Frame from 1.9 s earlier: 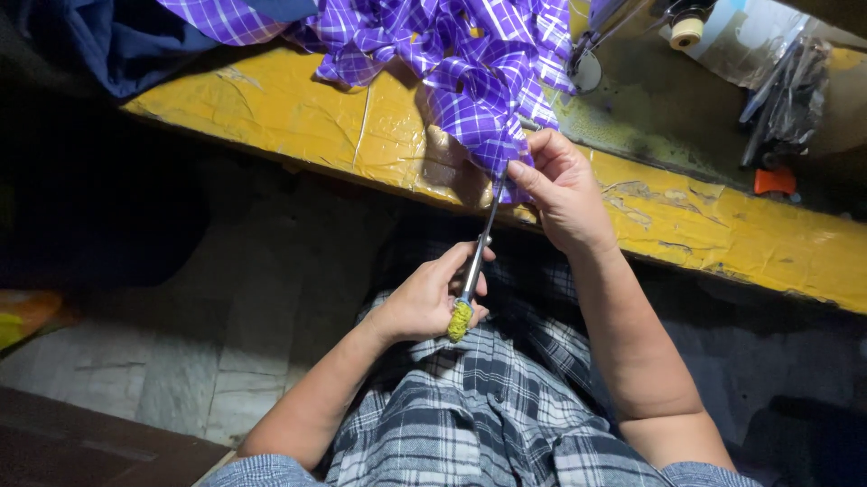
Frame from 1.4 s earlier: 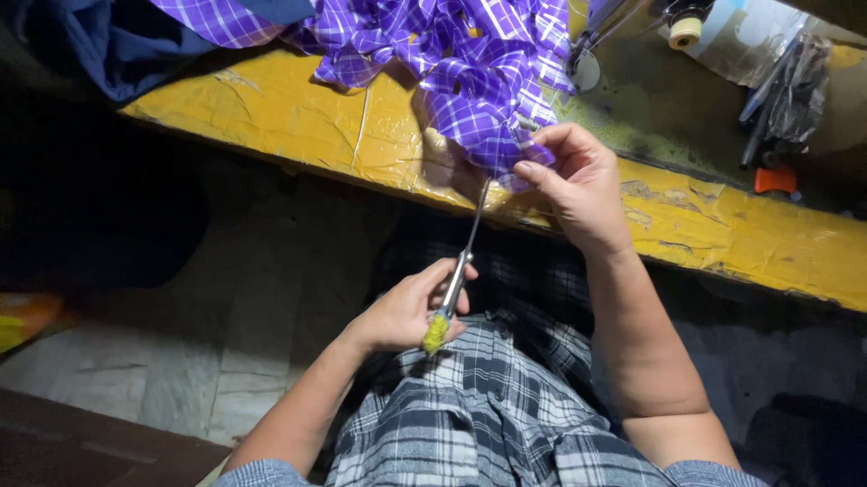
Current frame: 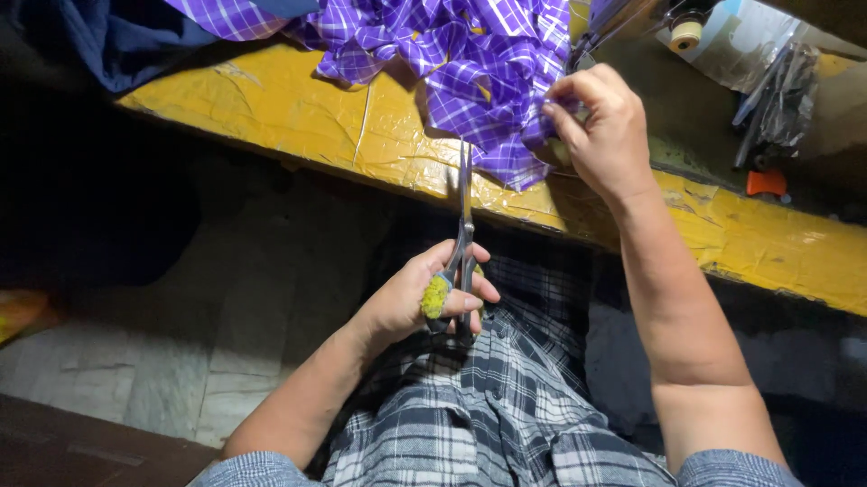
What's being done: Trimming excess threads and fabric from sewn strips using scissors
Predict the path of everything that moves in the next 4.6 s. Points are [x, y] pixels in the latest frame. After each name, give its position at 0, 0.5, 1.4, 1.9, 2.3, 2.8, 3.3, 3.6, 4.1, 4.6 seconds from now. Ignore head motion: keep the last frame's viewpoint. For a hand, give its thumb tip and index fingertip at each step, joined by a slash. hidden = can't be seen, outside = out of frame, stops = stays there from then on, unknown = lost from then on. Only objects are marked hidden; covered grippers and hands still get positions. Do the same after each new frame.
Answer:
scissors with yellow-wrapped handles: [465, 235] [514, 243] [512, 239] [513, 236] [518, 236] [521, 234] [506, 241] [487, 241] [490, 271] [484, 261]
left hand: [481, 304]/[485, 264] [513, 308]/[537, 268] [515, 303]/[536, 265] [520, 296]/[539, 258] [535, 299]/[547, 256] [546, 300]/[550, 255] [530, 314]/[534, 264] [508, 305]/[513, 259] [503, 349]/[509, 289] [491, 333]/[497, 274]
right hand: [544, 107]/[555, 100] [552, 125]/[558, 122] [553, 128]/[559, 127] [553, 132]/[559, 129] [552, 131]/[559, 128] [553, 136]/[560, 133] [567, 138]/[568, 136] [518, 174]/[525, 151] [517, 142]/[525, 141] [512, 145]/[508, 135]

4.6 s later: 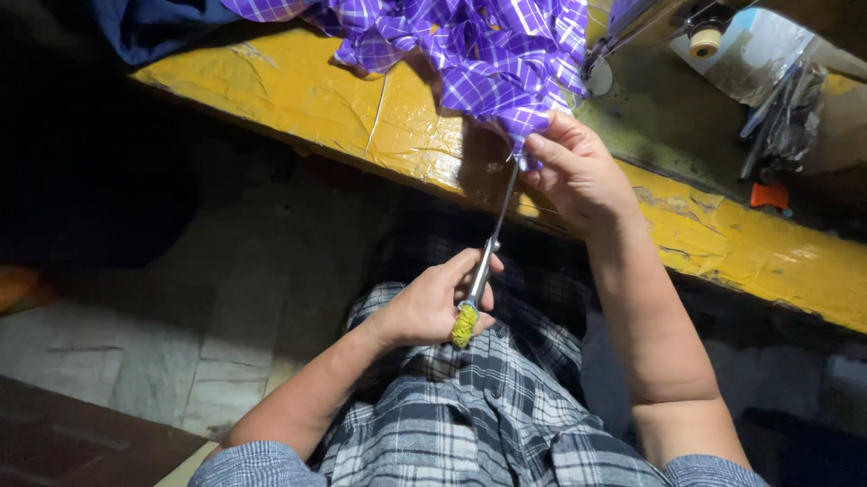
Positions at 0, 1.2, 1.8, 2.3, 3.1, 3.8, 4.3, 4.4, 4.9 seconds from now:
scissors with yellow-wrapped handles: [489, 252] [489, 246] [493, 243] [491, 246] [446, 220] [455, 217] [498, 214] [494, 211] [487, 210]
purple plaid fabric strips: [504, 68] [506, 80] [500, 90] [502, 89] [501, 97] [508, 91] [513, 89] [515, 88] [519, 84]
left hand: [493, 323]/[501, 266] [490, 315]/[501, 263] [495, 315]/[505, 261] [496, 318]/[506, 269] [461, 301]/[469, 243] [462, 297]/[474, 241] [489, 293]/[507, 252] [478, 288]/[494, 252] [467, 280]/[482, 249]
right hand: [525, 136]/[521, 125] [515, 175]/[508, 132] [514, 196]/[501, 168] [507, 203]/[491, 184] [518, 172]/[534, 147] [558, 146]/[549, 157] [544, 174]/[556, 141] [544, 176]/[548, 135] [541, 174]/[540, 129]

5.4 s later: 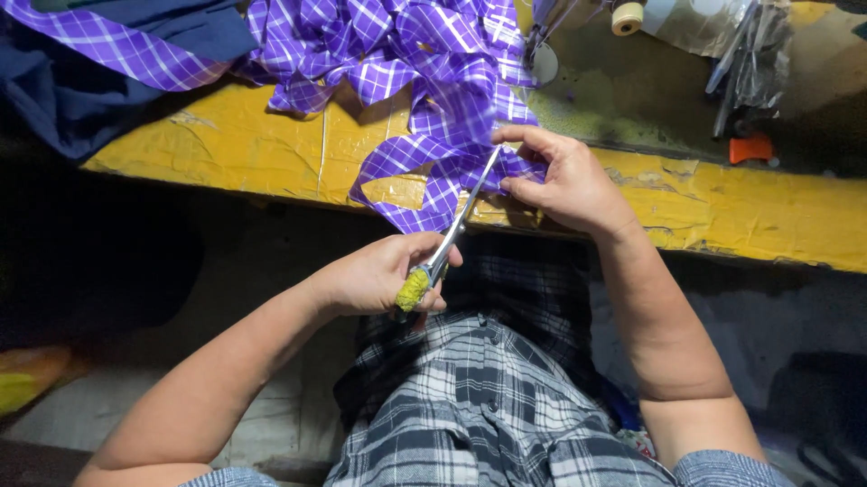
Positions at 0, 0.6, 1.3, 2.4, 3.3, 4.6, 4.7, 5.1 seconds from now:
scissors with yellow-wrapped handles: [454, 233] [485, 302] [506, 272] [508, 270] [505, 270] [401, 254] [373, 247] [403, 213]
purple plaid fabric strips: [458, 95] [459, 110] [462, 120] [461, 124] [457, 122] [450, 122] [446, 118] [447, 112]
left hand: [443, 307]/[456, 272] [494, 384]/[506, 321] [521, 351]/[525, 291] [525, 345]/[529, 287] [522, 347]/[526, 294] [447, 336]/[439, 272] [435, 325]/[418, 257] [459, 304]/[442, 228]
right hand: [504, 188]/[492, 140] [515, 184]/[519, 167] [512, 195]/[521, 176] [509, 202]/[519, 185] [507, 199]/[513, 184] [449, 277]/[423, 239] [445, 297]/[419, 266] [478, 177]/[493, 144]

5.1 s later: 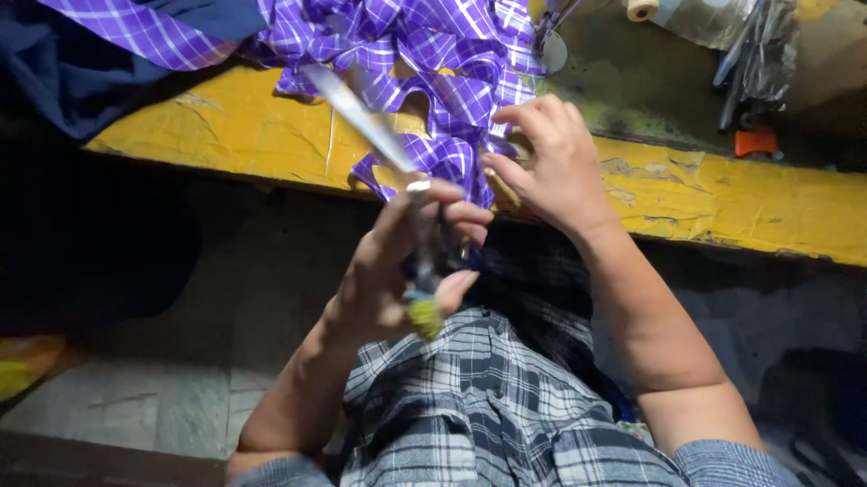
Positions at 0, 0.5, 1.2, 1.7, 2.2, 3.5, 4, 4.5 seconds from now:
scissors with yellow-wrapped handles: [413, 187] [472, 186] [328, 191] [109, 204] [37, 217] [459, 260] [494, 261] [508, 241]
purple plaid fabric strips: [454, 92] [450, 74] [446, 76] [449, 85] [447, 80] [469, 85] [466, 89] [467, 95]
left hand: [468, 280]/[453, 202] [442, 197]/[445, 176] [341, 241]/[325, 192] [168, 205]/[102, 161] [92, 178]/outside [466, 335]/[476, 277] [513, 337]/[516, 280] [530, 312]/[529, 260]
right hand: [484, 159]/[500, 125] [523, 103]/[522, 108] [539, 110]/[534, 99] [513, 110]/[528, 101] [519, 109]/[527, 94] [524, 141]/[515, 133] [500, 155]/[509, 129] [504, 167]/[515, 136]

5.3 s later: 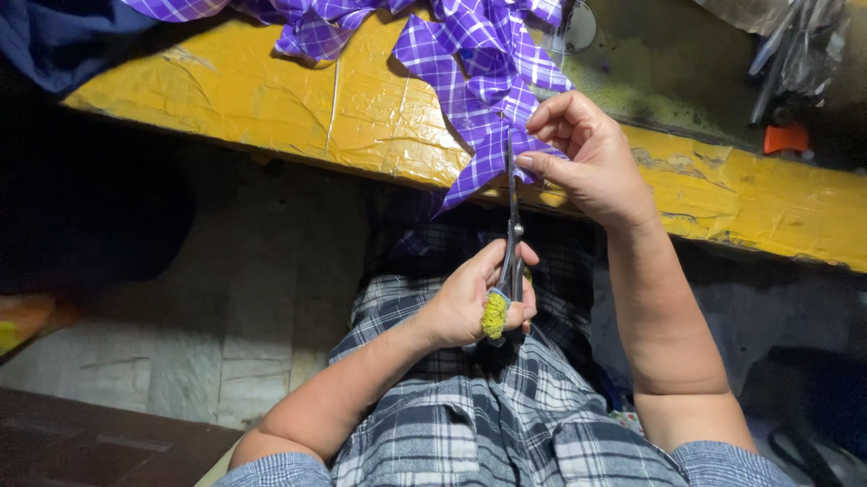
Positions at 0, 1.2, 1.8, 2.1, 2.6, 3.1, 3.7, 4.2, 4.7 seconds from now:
scissors with yellow-wrapped handles: [515, 234] [487, 247] [402, 158] [407, 156] [392, 172] [468, 249] [511, 220] stops
purple plaid fabric strips: [481, 74] [478, 67] [482, 61] [485, 62] [486, 55] [490, 55] [500, 64] stops
left hand: [531, 314]/[536, 262] [480, 330]/[498, 279] [348, 198]/[360, 178] [353, 192]/[364, 176] [339, 216]/[354, 194] [453, 336]/[476, 285] [528, 300]/[534, 251] stops
right hand: [514, 158]/[531, 121] [511, 179]/[516, 127] [471, 220]/[467, 178] [471, 222]/[471, 180] [520, 160]/[525, 131] [526, 129]/[545, 116] [535, 159]/[540, 132] stops

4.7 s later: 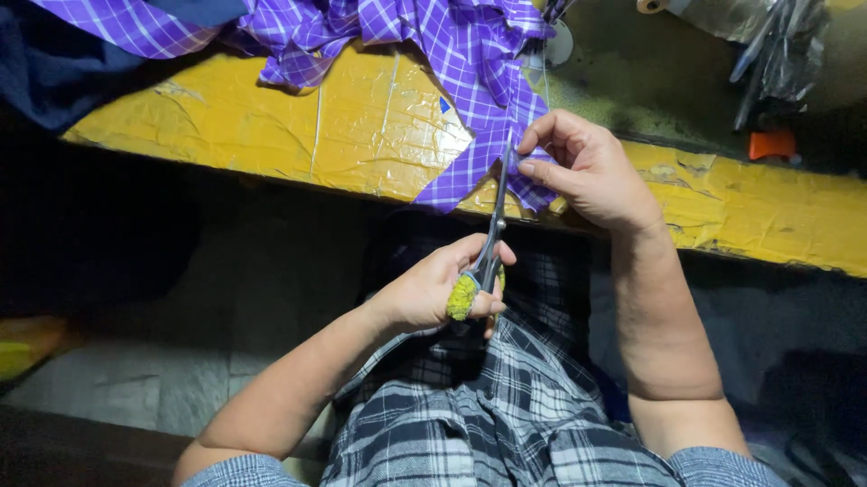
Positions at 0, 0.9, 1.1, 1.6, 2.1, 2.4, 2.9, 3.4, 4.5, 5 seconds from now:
scissors with yellow-wrapped handles: [496, 229] [489, 221] [451, 214] [404, 147] [413, 141] [415, 141] [408, 142] [466, 219] [523, 241] [520, 241]
purple plaid fabric strips: [474, 78] [473, 70] [473, 68] [474, 67] [475, 68] [475, 68] [474, 54] [469, 32] [482, 89] [484, 86]
left hand: [504, 309]/[516, 265] [491, 305]/[504, 264] [423, 290]/[456, 223] [354, 194]/[370, 163] [359, 189]/[380, 156] [362, 176]/[378, 155] [357, 174]/[368, 160] [451, 310]/[472, 253] [536, 325]/[546, 270] [532, 322]/[542, 273]
right hand: [517, 168]/[520, 144] [513, 191]/[512, 171] [516, 196]/[516, 168] [469, 227]/[470, 179] [470, 227]/[472, 178] [471, 226]/[472, 178] [455, 258]/[448, 209] [522, 101]/[541, 92] [531, 177]/[529, 158] [536, 174]/[533, 149]

